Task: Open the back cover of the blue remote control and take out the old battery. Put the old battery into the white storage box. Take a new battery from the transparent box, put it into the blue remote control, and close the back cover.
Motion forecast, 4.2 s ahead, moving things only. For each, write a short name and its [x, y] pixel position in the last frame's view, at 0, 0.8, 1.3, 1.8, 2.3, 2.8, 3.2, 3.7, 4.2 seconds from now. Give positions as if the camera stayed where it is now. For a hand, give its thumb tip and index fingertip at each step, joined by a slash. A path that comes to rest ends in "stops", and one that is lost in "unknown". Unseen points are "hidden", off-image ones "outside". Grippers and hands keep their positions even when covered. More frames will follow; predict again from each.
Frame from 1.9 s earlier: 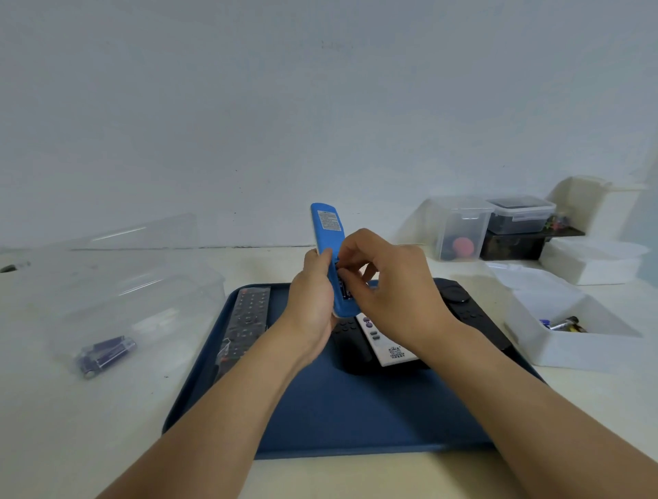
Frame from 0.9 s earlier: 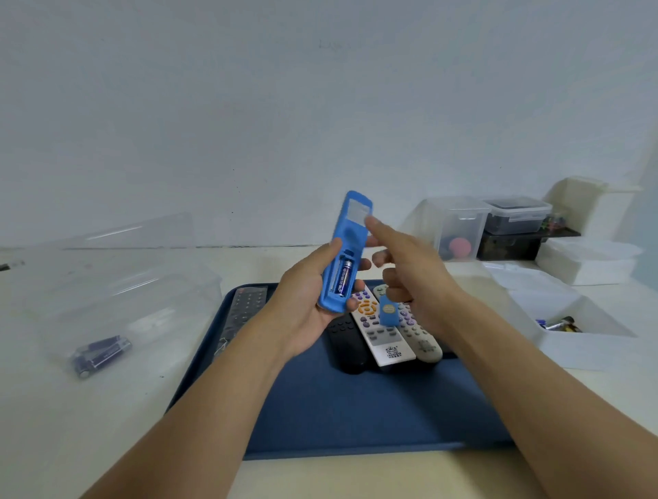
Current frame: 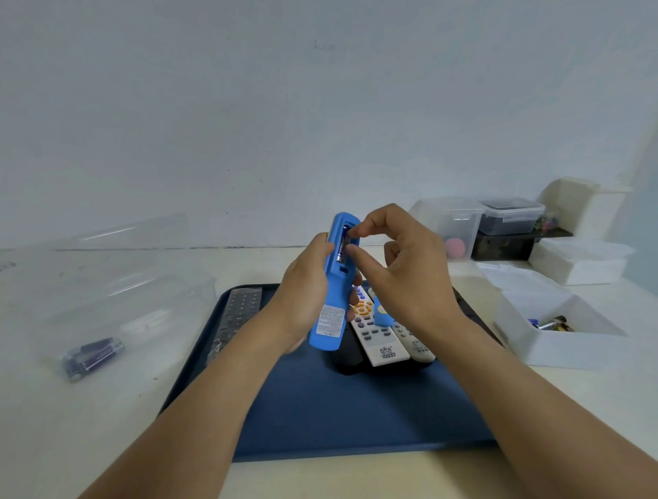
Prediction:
blue and white remote control: [335, 281] [345, 291] [361, 292] [375, 300] [304, 273] [6, 294] [9, 292] [26, 285] [27, 282]
dark purple battery: [343, 245] hidden hidden [532, 290] hidden hidden hidden hidden hidden
left hand: [331, 240]/[355, 258] [344, 261]/[355, 271] [358, 259]/[371, 267] [376, 264]/[387, 275] [326, 240]/[326, 245] [37, 254]/[43, 259] [53, 293]/[19, 262] [43, 324]/[29, 249] [40, 328]/[27, 247]
right hand: [351, 245]/[359, 236] [358, 241]/[359, 240] [382, 251]/[379, 238] [549, 265]/[519, 273] [364, 265]/[345, 264] [147, 290]/[126, 296] [131, 314]/[118, 316] [74, 359]/[100, 346] [82, 347]/[97, 337]

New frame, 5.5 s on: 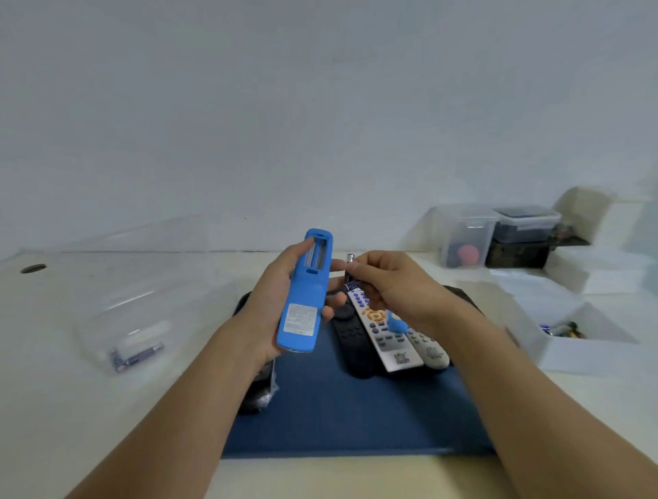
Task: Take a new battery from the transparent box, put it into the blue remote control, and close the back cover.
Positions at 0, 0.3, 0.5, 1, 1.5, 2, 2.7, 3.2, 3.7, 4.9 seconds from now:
blue and white remote control: [306, 290] [311, 293] [313, 295] [329, 300] [331, 301] [333, 304] [327, 299] [329, 302] [324, 298] [315, 292]
purple and silver battery: [351, 268] [344, 279] [360, 261] [345, 258] [342, 258] [340, 270] [339, 252] [335, 261] [328, 250] [305, 246]
purple and silver battery: [351, 285] [348, 288] [342, 283] [359, 289] hidden hidden hidden hidden [352, 280] [320, 257]
left hand: [318, 244]/[347, 270] [337, 251]/[352, 267] [313, 233]/[356, 269] [331, 247]/[362, 279] [336, 246]/[360, 280] [347, 248]/[357, 290] [351, 254]/[350, 284] [346, 260]/[348, 289] [340, 255]/[362, 272] [309, 244]/[320, 256]
right hand: [347, 264]/[352, 280] [344, 267]/[350, 279] [361, 250]/[369, 261] [348, 246]/[364, 250] [347, 243]/[367, 246] [339, 246]/[344, 253] [338, 252]/[339, 240] [338, 249]/[342, 245] [361, 246]/[346, 265] [327, 262]/[326, 257]

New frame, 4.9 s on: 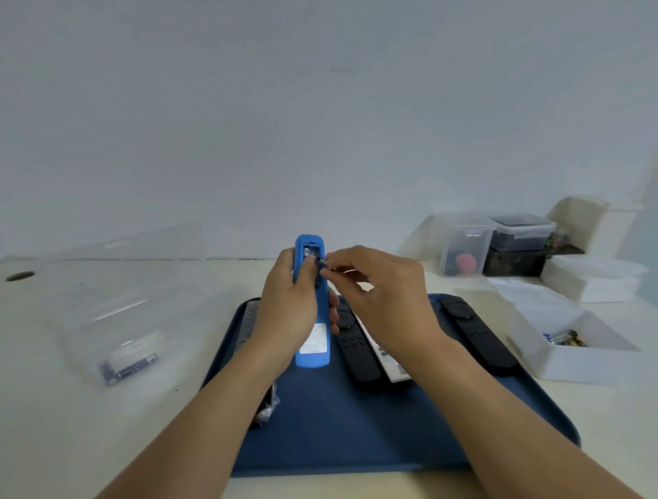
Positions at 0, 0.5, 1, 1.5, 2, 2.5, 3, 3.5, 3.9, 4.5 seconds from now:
blue and white remote control: [317, 300] [326, 306] [335, 302] [334, 316] [337, 320] [327, 306] [329, 296] [332, 295] [335, 296] [325, 284]
blue battery cover: [399, 329] [399, 329] [399, 329] [399, 329] [399, 323] [352, 270] [339, 262] stops
purple and silver battery: [307, 253] [319, 253] [330, 254] [334, 274] [340, 276] [326, 271] hidden hidden hidden hidden
purple and silver battery: [323, 264] [324, 263] [338, 254] [342, 275] [348, 277] [334, 277] hidden hidden hidden hidden
left hand: [311, 251]/[322, 263] [317, 259]/[327, 277] [345, 257]/[355, 264] [348, 284]/[354, 277] [353, 289]/[358, 278] [329, 260]/[351, 276] [328, 240]/[340, 252] [352, 261]/[338, 244] [354, 268]/[345, 243] [342, 267]/[346, 243]
right hand: [330, 270]/[329, 264] [325, 282]/[318, 275] [340, 267]/[332, 251] [389, 305]/[394, 292] [394, 333]/[389, 306] [360, 275]/[355, 276] [347, 262]/[338, 272] [341, 263]/[337, 276] [338, 263]/[352, 285] [348, 253]/[346, 245]

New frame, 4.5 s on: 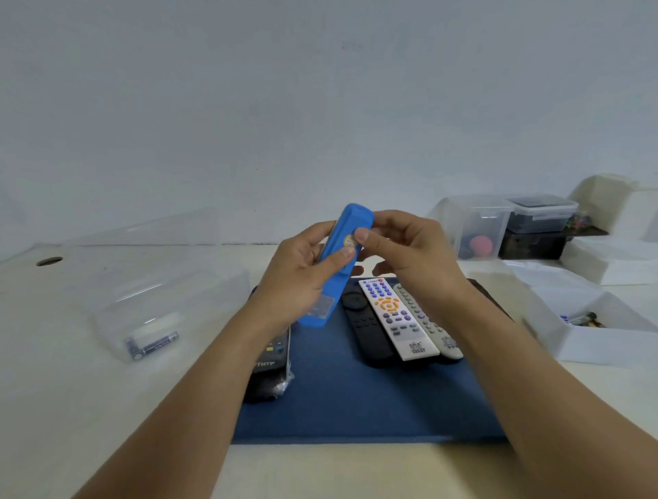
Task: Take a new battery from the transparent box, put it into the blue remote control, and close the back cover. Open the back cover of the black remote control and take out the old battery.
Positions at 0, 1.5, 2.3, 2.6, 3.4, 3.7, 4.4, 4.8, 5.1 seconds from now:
blue and white remote control: [336, 264] [323, 341] stops
black remote control in plastic wrap: [271, 358] [323, 245] [316, 258] [318, 259] [326, 256] [319, 256] [325, 264] [312, 255] [312, 250]
black battery cover: hidden [326, 286] [354, 277] [391, 290] hidden hidden hidden hidden hidden
left hand: [353, 248]/[358, 225] [316, 235]/[332, 217] [308, 245]/[323, 233] [305, 246]/[325, 240] [319, 239]/[344, 247] [322, 251]/[338, 240] [321, 253]/[339, 248] [306, 245]/[320, 232] [308, 245]/[317, 233]
right hand: [359, 235]/[357, 226] [326, 270]/[330, 247] [353, 247]/[359, 240] [400, 273]/[405, 267] [346, 277]/[337, 261] [340, 273]/[327, 264] [338, 273]/[330, 265] [334, 264]/[338, 257] [372, 276]/[353, 265]

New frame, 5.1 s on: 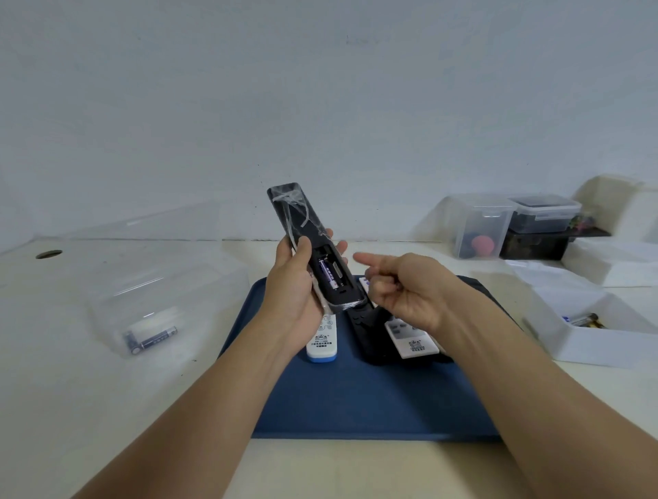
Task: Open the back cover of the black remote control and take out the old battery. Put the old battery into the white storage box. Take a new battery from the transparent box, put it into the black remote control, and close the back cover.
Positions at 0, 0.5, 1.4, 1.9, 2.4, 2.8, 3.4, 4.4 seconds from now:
black remote control in plastic wrap: [313, 246] [359, 251] [348, 297] [350, 304] [354, 306] [376, 304] [416, 312] [54, 302]
purple battery: [328, 274] [400, 239] hidden hidden hidden [442, 236] hidden hidden
left hand: [308, 241]/[317, 229] [270, 209]/[320, 236] [360, 248]/[375, 249] [371, 261]/[373, 267] [370, 263]/[373, 267] [391, 257]/[397, 261] [433, 263]/[439, 270] [81, 263]/[81, 263]
right hand: [372, 273]/[354, 261] [412, 218]/[422, 233] [370, 234]/[371, 227] [379, 236]/[373, 224] [377, 242]/[373, 227] [436, 231]/[426, 224] [573, 253]/[561, 258] [190, 304]/[180, 308]

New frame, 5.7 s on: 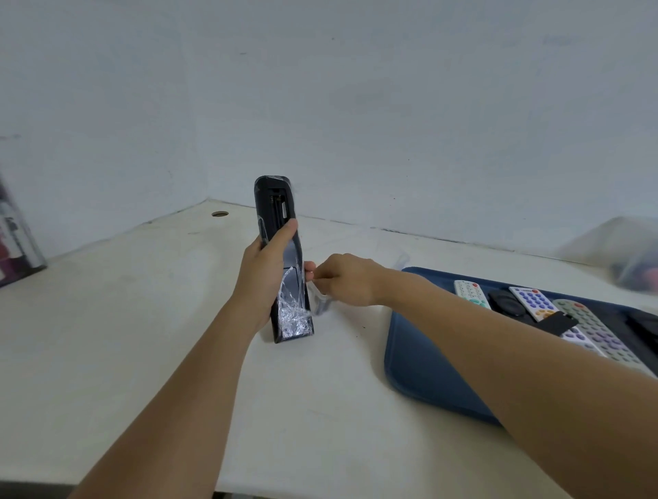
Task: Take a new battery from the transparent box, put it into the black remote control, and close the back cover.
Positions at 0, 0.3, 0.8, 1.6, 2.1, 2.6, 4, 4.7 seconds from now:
black remote control in plastic wrap: [285, 258] [285, 260] [284, 261] [482, 282] [514, 319] [521, 317] [514, 307] [509, 302]
purple and silver battery: [323, 306] [322, 306] [328, 287] [530, 249] [556, 248] hidden [511, 246] [507, 245]
purple and silver battery: hidden hidden hidden [542, 256] [576, 260] [546, 275] hidden [569, 265]
left hand: [295, 221]/[299, 235] [296, 221]/[296, 237] [297, 223]/[295, 236] [484, 231]/[519, 263] [526, 266]/[544, 310] [524, 250]/[549, 293] [539, 255]/[537, 258] [528, 251]/[530, 259]
right hand: [320, 280]/[336, 290] [313, 295]/[330, 307] [325, 284]/[325, 283] [551, 239]/[552, 235] [583, 237]/[579, 240] [532, 253]/[549, 256] [538, 256]/[526, 248] [568, 236]/[572, 238]

